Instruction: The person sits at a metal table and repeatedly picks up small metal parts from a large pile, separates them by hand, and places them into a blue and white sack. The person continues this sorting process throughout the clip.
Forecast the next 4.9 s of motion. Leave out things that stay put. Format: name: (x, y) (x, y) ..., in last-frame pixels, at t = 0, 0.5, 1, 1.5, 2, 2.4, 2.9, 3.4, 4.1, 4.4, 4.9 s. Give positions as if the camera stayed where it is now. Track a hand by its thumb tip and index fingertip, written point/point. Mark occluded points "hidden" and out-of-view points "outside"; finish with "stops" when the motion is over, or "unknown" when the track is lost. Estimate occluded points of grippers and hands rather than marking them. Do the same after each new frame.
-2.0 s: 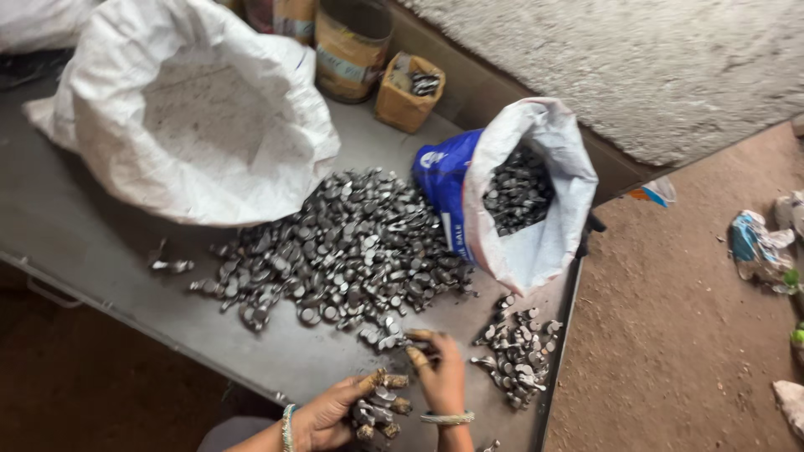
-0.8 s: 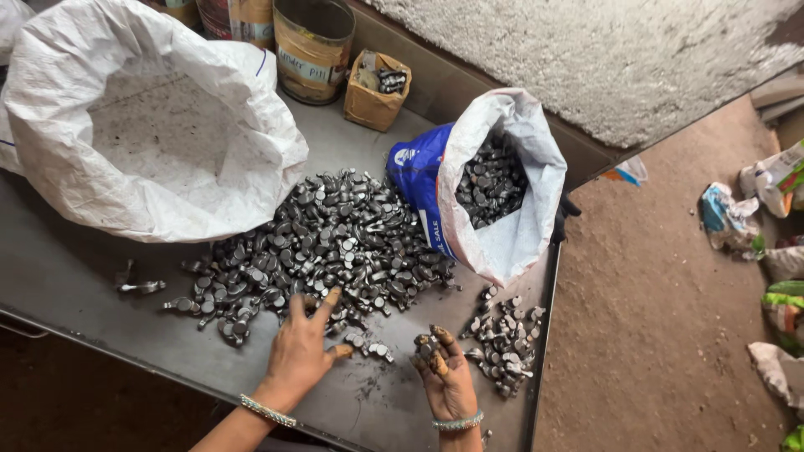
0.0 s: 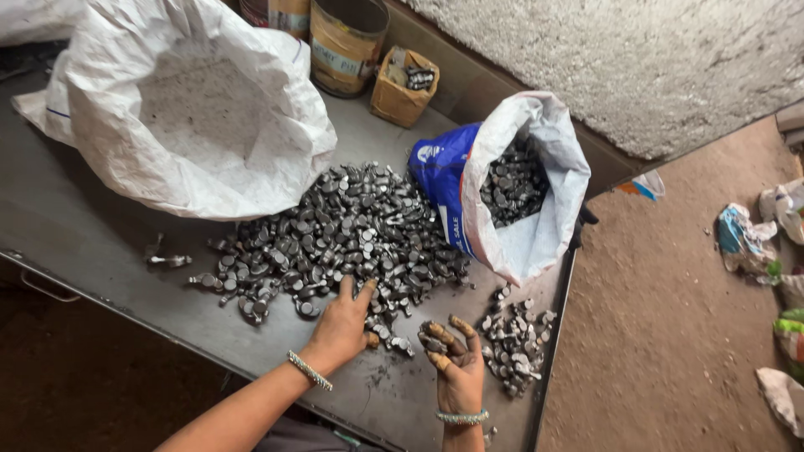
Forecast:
small metal part: (433, 343) (428, 351) (431, 352) (409, 358) (401, 348) (421, 341) hidden hidden hidden hidden hidden
left hand: (364, 336)/(371, 280) (360, 347)/(366, 289) (358, 350)/(364, 293) (393, 365)/(391, 345) (393, 336)/(390, 342) (385, 335)/(387, 331) (370, 340)/(364, 308) (407, 347)/(404, 322) (401, 327)/(403, 319) (402, 327)/(404, 321) (391, 311)/(401, 322)
right hand: (434, 357)/(454, 322) (429, 362)/(446, 329) (430, 366)/(445, 335) (412, 370)/(422, 334) (416, 356)/(405, 343) (440, 344)/(433, 335) (401, 351)/(408, 333) (433, 341)/(430, 328) (430, 342)/(422, 329) (432, 336)/(425, 332) (421, 342)/(423, 329)

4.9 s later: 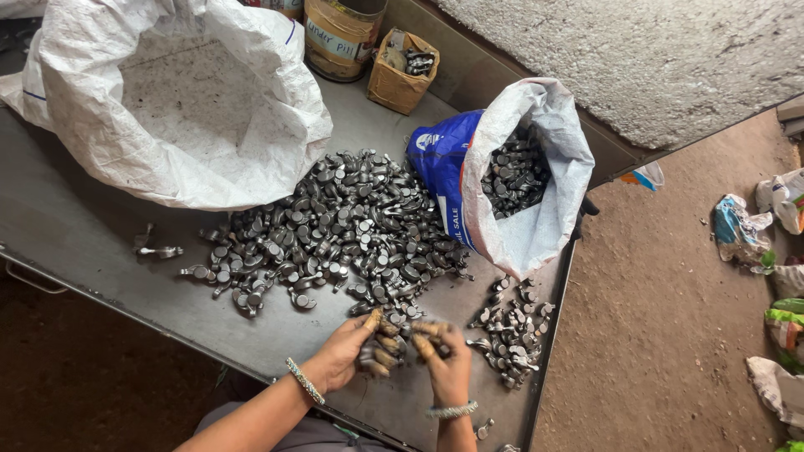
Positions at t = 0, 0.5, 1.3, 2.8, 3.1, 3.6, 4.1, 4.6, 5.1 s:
small metal part: hidden hidden hidden hidden (409, 344) (416, 349) (507, 341) hidden hidden
small metal part: hidden hidden hidden hidden hidden hidden (401, 348) (430, 339) (439, 348)
left hand: (387, 310)/(397, 321) (410, 330)/(408, 321) (410, 328)/(417, 355) (392, 333)/(392, 315) (395, 344)/(395, 327) (406, 341)/(405, 336) (376, 324)/(357, 295) (386, 340)/(369, 308) (398, 353)/(386, 324)
right hand: (418, 340)/(420, 327) (429, 337)/(431, 329) (437, 337)/(432, 337) (400, 352)/(414, 338) (422, 348)/(430, 338) (433, 354)/(429, 343) (478, 329)/(499, 321) (439, 342)/(439, 329) (448, 356)/(450, 325)

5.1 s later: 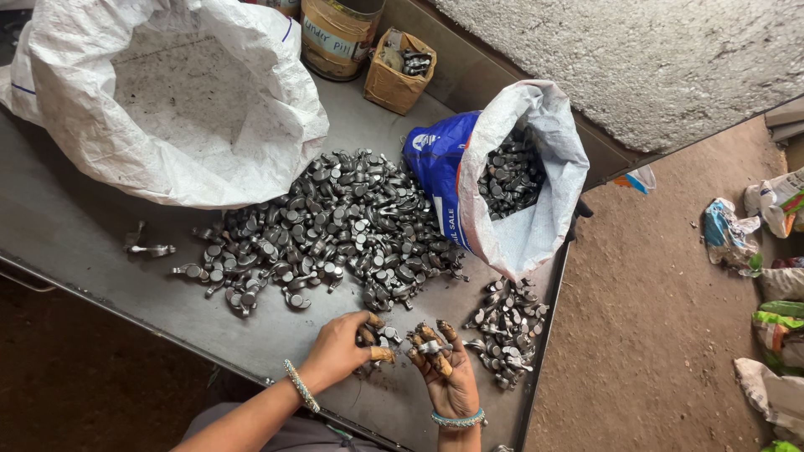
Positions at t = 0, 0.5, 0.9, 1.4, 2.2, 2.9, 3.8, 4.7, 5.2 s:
small metal part: (431, 347) (510, 331) hidden hidden hidden hidden hidden hidden hidden
left hand: (389, 351)/(377, 322) (381, 327)/(367, 297) (374, 308)/(372, 280) (400, 347)/(396, 333) (381, 311)/(372, 313) (380, 314)/(373, 310) (376, 310)/(384, 291) (395, 318)/(390, 317) (389, 312)/(388, 310)
right hand: (440, 355)/(442, 324) (495, 325)/(513, 312) (391, 341)/(386, 319) (415, 347)/(422, 331) (480, 318)/(491, 315) (391, 339)/(400, 322) (393, 334)/(400, 325) (418, 337)/(414, 323) (427, 333)/(417, 317)

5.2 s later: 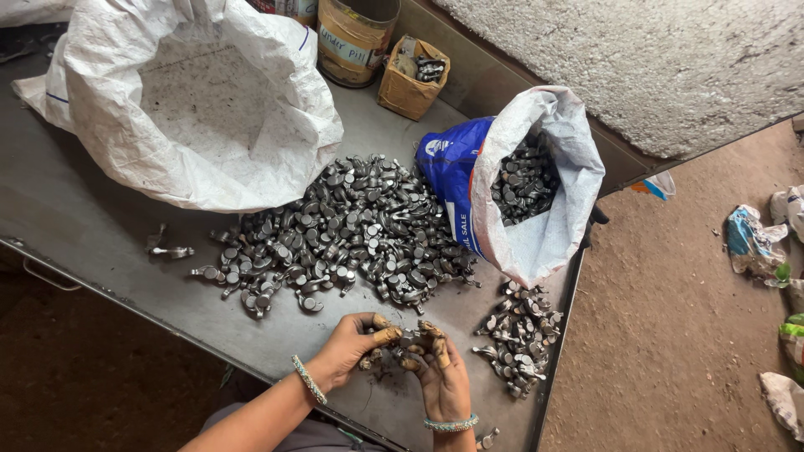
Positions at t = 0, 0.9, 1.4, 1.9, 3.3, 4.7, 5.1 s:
left hand: (401, 325)/(400, 323) (405, 325)/(413, 332) (394, 308)/(401, 330) (387, 331)/(380, 310) (404, 330)/(394, 341) (407, 337)/(418, 344) (397, 320)/(410, 343)
right hand: (440, 346)/(429, 329) (418, 356)/(425, 335) (419, 362)/(425, 339) (405, 345)/(417, 325) (470, 338)/(471, 334) (434, 344)/(426, 341) (431, 336)/(419, 337)

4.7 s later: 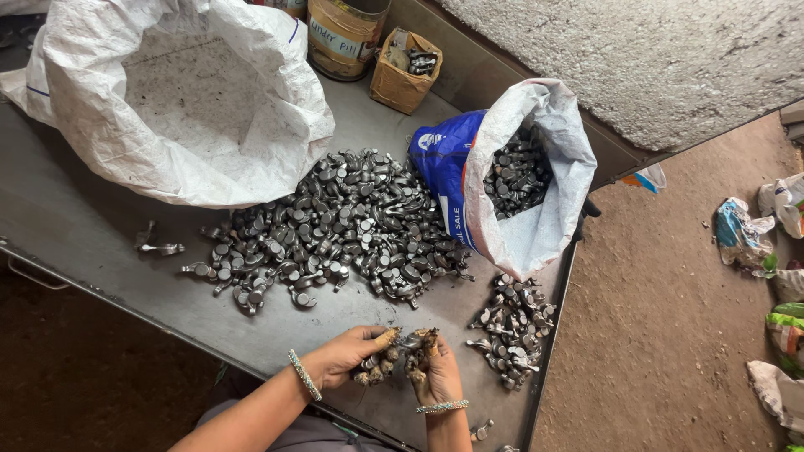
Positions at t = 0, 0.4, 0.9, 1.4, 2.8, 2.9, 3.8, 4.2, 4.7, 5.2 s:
handful of small metal parts: hidden hidden (375, 271) (382, 328) (363, 362) (361, 359) stops
left hand: (403, 328)/(413, 335) (392, 311)/(405, 334) (385, 279)/(384, 240) (386, 318)/(391, 296) (384, 324)/(400, 336) (382, 329)/(392, 337) (391, 323)/(385, 324) (388, 322)/(388, 324) (376, 310)/(392, 321) (382, 322)/(394, 335)
right hand: (430, 335)/(421, 332) (427, 327)/(414, 329) (409, 301)/(406, 273) (416, 355)/(426, 330) (408, 329)/(413, 308) (405, 332)/(409, 306) (446, 355)/(449, 336) (462, 345)/(452, 337) (409, 342)/(415, 327) (429, 344)/(427, 330)

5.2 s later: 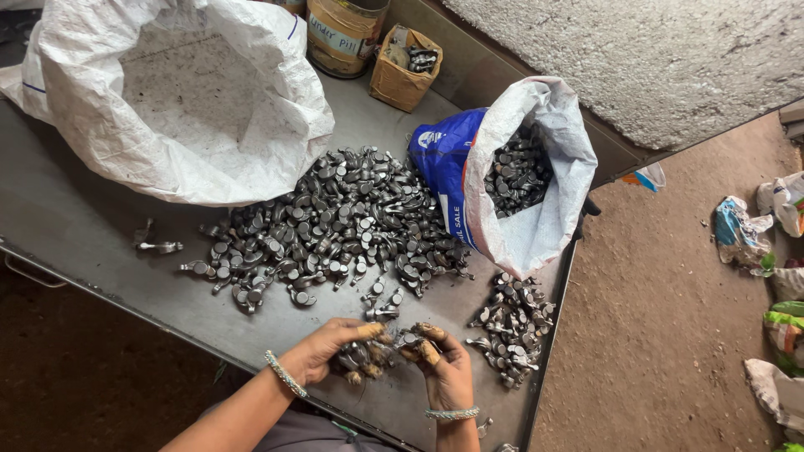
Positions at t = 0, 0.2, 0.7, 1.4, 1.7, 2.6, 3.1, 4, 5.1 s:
small metal part: (408, 339) (410, 340) (490, 329) hidden hidden hidden hidden hidden hidden
handful of small metal parts: (361, 357) (366, 361) (358, 351) (342, 332) (354, 341) (372, 360) (343, 327) (412, 252) hidden
left hand: (380, 323)/(392, 336) (390, 326)/(399, 339) (377, 315)/(390, 332) (361, 295)/(370, 303) (374, 303)/(383, 311) (390, 320)/(407, 335) (354, 288)/(374, 299) (411, 216)/(426, 219) (435, 207)/(419, 139)
right hand: (427, 344)/(425, 330) (430, 346)/(425, 332) (496, 328)/(499, 319) (428, 339)/(427, 327) (438, 343)/(436, 331) (438, 335)/(427, 345) (386, 338)/(417, 318) (448, 305)/(461, 296) (400, 247)/(446, 213)

